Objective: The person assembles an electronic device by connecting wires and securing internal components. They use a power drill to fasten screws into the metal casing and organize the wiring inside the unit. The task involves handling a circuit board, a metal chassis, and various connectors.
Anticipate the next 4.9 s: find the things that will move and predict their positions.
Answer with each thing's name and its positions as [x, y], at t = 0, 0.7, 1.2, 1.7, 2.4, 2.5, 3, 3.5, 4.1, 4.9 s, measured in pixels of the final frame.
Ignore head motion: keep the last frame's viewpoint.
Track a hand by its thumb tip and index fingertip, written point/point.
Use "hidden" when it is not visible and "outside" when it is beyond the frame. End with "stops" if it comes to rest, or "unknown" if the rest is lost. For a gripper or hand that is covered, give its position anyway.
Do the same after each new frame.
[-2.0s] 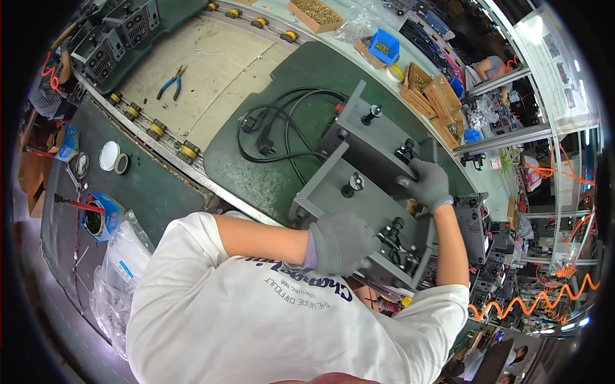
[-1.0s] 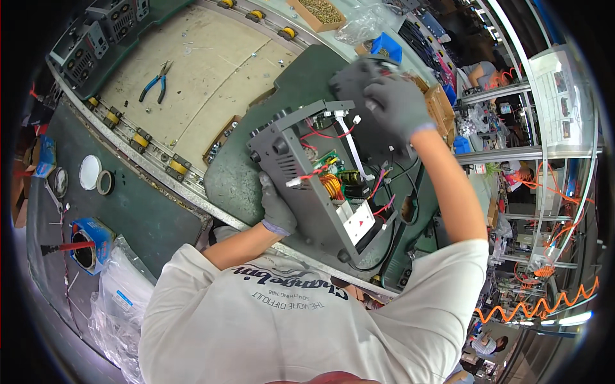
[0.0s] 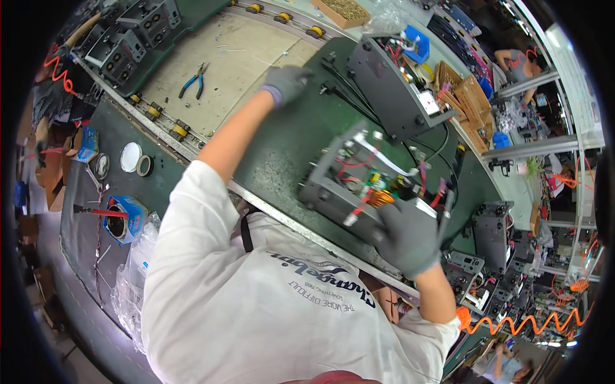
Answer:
grey metal chassis with circuit board: [375, 192] [365, 202] [366, 191] [350, 185] stops
green conveyor pallet: [317, 134] [361, 125] stops
ribbon cable with white connector: [380, 156] [363, 174] [333, 83] [330, 82] [336, 134] [334, 145] [313, 138] [322, 131] stops
left hand: [304, 81]/[310, 73] [329, 177]/[350, 164] [336, 105]/[340, 118] [331, 103]/[340, 115] [331, 134]/[337, 137] [332, 140]/[333, 141] [328, 147]/[329, 142] [313, 121]/[321, 122] [317, 110]/[329, 102] [319, 102]/[330, 94]
right hand: [378, 232]/[383, 217] [331, 245]/[333, 229] [365, 237]/[366, 222] [321, 180]/[323, 170] [340, 177]/[333, 173] [341, 165]/[337, 158] [341, 154]/[343, 141] [325, 157]/[333, 158] [316, 157]/[330, 156] [309, 162]/[318, 160]

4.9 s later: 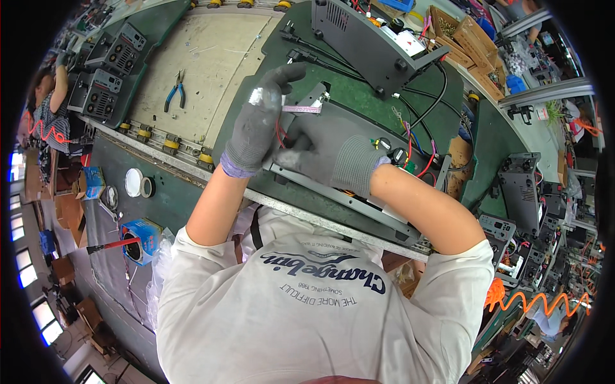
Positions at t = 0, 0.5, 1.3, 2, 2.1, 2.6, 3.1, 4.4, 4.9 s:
grey metal chassis with circuit board: [354, 163] [354, 163] [354, 163] [354, 163] [354, 163] [354, 163] [354, 163] [354, 163] [366, 172]
ribbon cable with white connector: [293, 108] [284, 108] [291, 113] [287, 117] [308, 125] [300, 112] [308, 112] [332, 111] hidden
left hand: [275, 83]/[298, 68] [263, 81]/[294, 74] [282, 87]/[303, 78] [302, 126]/[317, 92] [318, 141]/[315, 96] [294, 99]/[306, 100] [303, 102]/[311, 95] [326, 125]/[339, 98] [338, 138]/[335, 131]
right hand: [292, 149]/[305, 143] [311, 133]/[306, 128] [317, 135]/[326, 134] [292, 142]/[296, 126] [296, 147]/[298, 127] [325, 114]/[326, 112] [332, 112]/[347, 112] [363, 115]/[360, 114] [406, 164]/[414, 146]

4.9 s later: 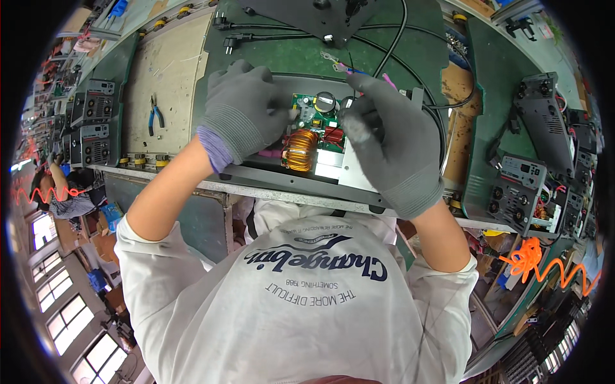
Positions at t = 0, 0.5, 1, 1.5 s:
left hand: [280, 112]/[278, 105] [273, 133]/[271, 127] [277, 130]/[274, 128] [283, 133]/[272, 126]
right hand: [347, 118]/[355, 91] [348, 126]/[358, 95] [355, 130]/[356, 98] [357, 131]/[356, 98]

